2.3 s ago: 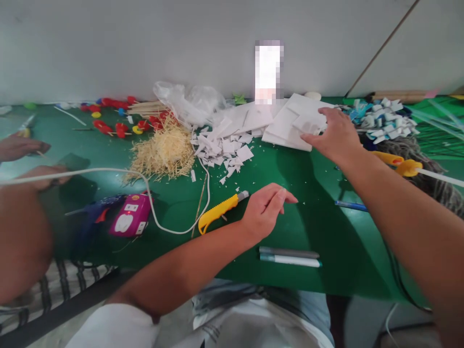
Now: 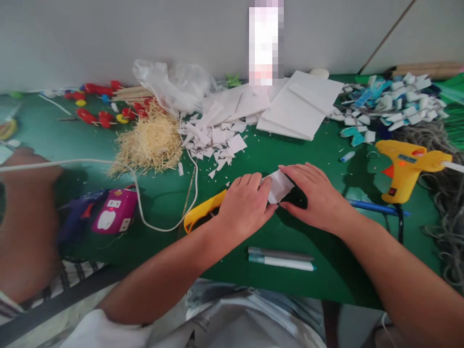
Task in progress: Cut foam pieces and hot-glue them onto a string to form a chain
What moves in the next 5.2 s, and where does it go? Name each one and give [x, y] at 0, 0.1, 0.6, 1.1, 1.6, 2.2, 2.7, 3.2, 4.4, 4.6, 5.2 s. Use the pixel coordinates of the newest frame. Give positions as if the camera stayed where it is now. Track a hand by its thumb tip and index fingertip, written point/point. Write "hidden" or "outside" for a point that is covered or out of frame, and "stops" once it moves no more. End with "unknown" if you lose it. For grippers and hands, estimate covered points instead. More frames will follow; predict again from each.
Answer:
yellow utility knife: [206, 208] [206, 208] [206, 208] [206, 208] [216, 202] [235, 180] [252, 180] [244, 164] [250, 167] [255, 168] [240, 158]
left hand: [271, 204]/[266, 182] [273, 205]/[266, 183] [263, 199]/[264, 174] [267, 201]/[263, 173] [205, 209]/[205, 208] [226, 187]/[232, 172] [244, 183]/[253, 169] [242, 172]/[241, 159] [253, 168]/[244, 161] [259, 177]/[249, 170] [235, 167]/[245, 170]
right hand: [282, 200]/[275, 170] [283, 199]/[275, 171] [281, 195]/[278, 171] [297, 188]/[283, 165] [291, 187]/[282, 168] [284, 189]/[285, 162] [282, 190]/[285, 173] [285, 187]/[286, 167] [291, 181]/[289, 162] [290, 182]/[288, 163] [279, 193]/[282, 171]

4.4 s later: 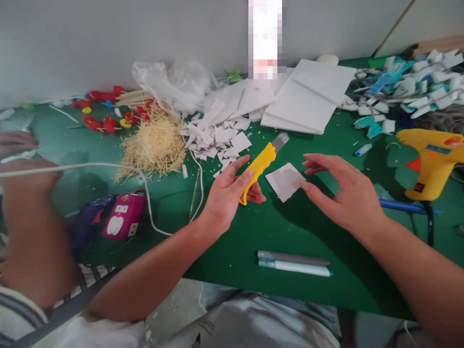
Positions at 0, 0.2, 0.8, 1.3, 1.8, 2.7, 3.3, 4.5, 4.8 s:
yellow utility knife: [258, 167] [264, 169] [246, 159] [263, 158] [266, 163] [267, 179] [278, 177] [283, 177] [286, 178]
left hand: [261, 169]/[250, 160] [268, 178]/[256, 170] [242, 168]/[252, 170] [272, 179]/[250, 179] [271, 185]/[251, 175] [263, 189]/[267, 177] [268, 192]/[274, 179] [270, 191]/[275, 180] [273, 192]/[279, 184]
right hand: [303, 180]/[300, 159] [301, 181]/[299, 160] [289, 192]/[292, 169] [289, 194]/[291, 169] [290, 193]/[293, 168] [297, 202]/[284, 186] [298, 199]/[286, 187] [296, 200]/[290, 185] [296, 200]/[291, 186]

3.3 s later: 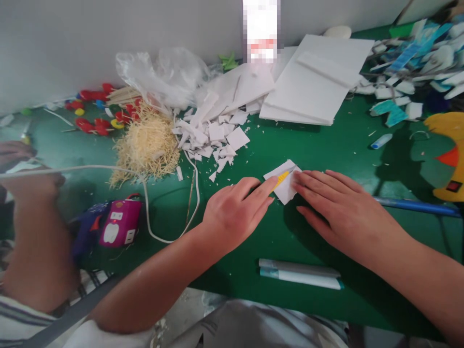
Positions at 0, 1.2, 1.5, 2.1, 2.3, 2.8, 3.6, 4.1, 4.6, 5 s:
yellow utility knife: [278, 181] [285, 181] [287, 182] [290, 179] [285, 179] [291, 181] [282, 185] [277, 192] [267, 200] [262, 203]
left hand: [268, 197]/[275, 180] [270, 197]/[276, 183] [273, 198]/[281, 186] [266, 199]/[281, 180] [264, 196]/[278, 179] [268, 204]/[283, 183] [256, 208]/[274, 187] [252, 214]/[268, 196] [245, 222]/[259, 204] [241, 224]/[255, 207]
right hand: [302, 204]/[289, 188] [300, 205]/[294, 186] [301, 205]/[294, 187] [302, 205]/[292, 188] [302, 206]/[291, 190] [293, 206]/[293, 190] [293, 200]/[292, 188] stops

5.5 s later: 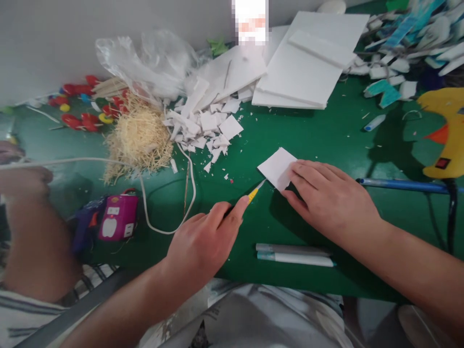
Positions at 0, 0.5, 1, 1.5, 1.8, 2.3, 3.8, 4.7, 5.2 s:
yellow utility knife: [252, 195] [222, 180] [247, 166] [241, 167] [241, 167] [241, 167] [241, 167] [248, 174] [281, 181]
small white foam piece: [278, 168] [282, 169] [286, 169] [293, 186] [291, 191] [290, 190] [292, 201] [298, 162] [298, 163]
left hand: [234, 214]/[245, 199] [210, 196]/[218, 172] [255, 184]/[249, 159] [298, 180]/[278, 192] [307, 183]/[294, 185] [306, 196]/[286, 189] [292, 200]/[265, 208] [242, 182]/[249, 157] [264, 200]/[280, 172]
right hand: [286, 187]/[288, 174] [286, 181]/[297, 154] [288, 182]/[289, 147] [301, 182]/[296, 155] [298, 181]/[281, 164] [290, 188]/[291, 190] [295, 198]/[297, 202] [305, 169]/[305, 172] [303, 169]/[304, 174]

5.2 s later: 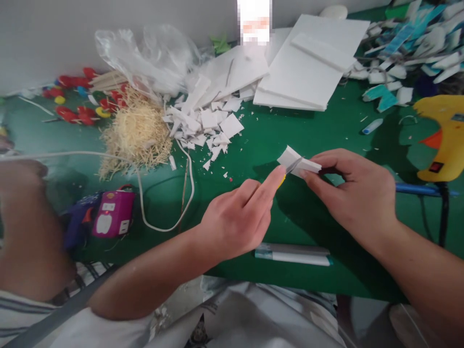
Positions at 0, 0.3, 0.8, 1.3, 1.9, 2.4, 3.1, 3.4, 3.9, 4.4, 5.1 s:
yellow utility knife: [282, 180] [289, 169] [289, 172] [291, 167] [277, 176] [279, 175] [286, 168] [286, 168] [281, 179] [267, 189] [245, 158]
small white foam piece: [298, 162] [297, 163] [299, 165] [298, 165] [283, 177] [283, 175] [282, 173] [282, 173] [282, 174] [266, 179] [266, 179]
white foam offcut with jagged edge: hidden hidden hidden hidden hidden hidden hidden hidden hidden [286, 180] [303, 158]
left hand: [264, 198]/[281, 171] [262, 202]/[284, 175] [260, 207]/[285, 178] [256, 201]/[283, 172] [267, 202]/[275, 178] [267, 201]/[277, 178] [262, 200]/[277, 171] [261, 202]/[275, 172] [255, 213]/[273, 183] [246, 221]/[261, 194] [255, 188]/[252, 168]
right hand: [302, 169]/[303, 174] [302, 167]/[301, 175] [299, 169]/[301, 176] [299, 170]/[301, 158] [288, 195]/[288, 155] [289, 192]/[290, 153] [288, 194]/[289, 172] [287, 194]/[289, 173] [288, 194]/[290, 176] [288, 192]/[290, 174] [303, 172]/[309, 139]

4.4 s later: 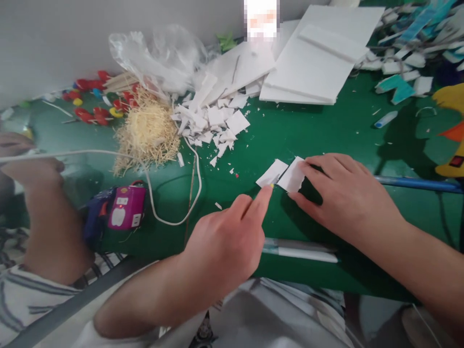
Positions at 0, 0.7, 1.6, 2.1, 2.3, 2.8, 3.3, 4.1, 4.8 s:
yellow utility knife: [273, 183] [251, 152] [251, 165] [261, 175] [262, 175] [268, 170] [270, 172] [272, 173] [275, 171]
white foam offcut with jagged edge: [292, 175] [310, 153] [314, 142] stops
left hand: [252, 215]/[267, 188] [261, 183]/[258, 164] [237, 172]/[241, 162] [252, 183]/[257, 164] [247, 187]/[258, 168] [247, 194]/[262, 175] [250, 194]/[266, 176] [252, 196]/[267, 177] [252, 196]/[271, 172]
right hand: [294, 188]/[296, 170] [310, 167]/[316, 133] [290, 177]/[280, 169] [288, 184]/[284, 175] [287, 186]/[285, 176] [290, 185]/[285, 174] [290, 185]/[285, 177] [285, 190]/[277, 182] [285, 192]/[278, 184]

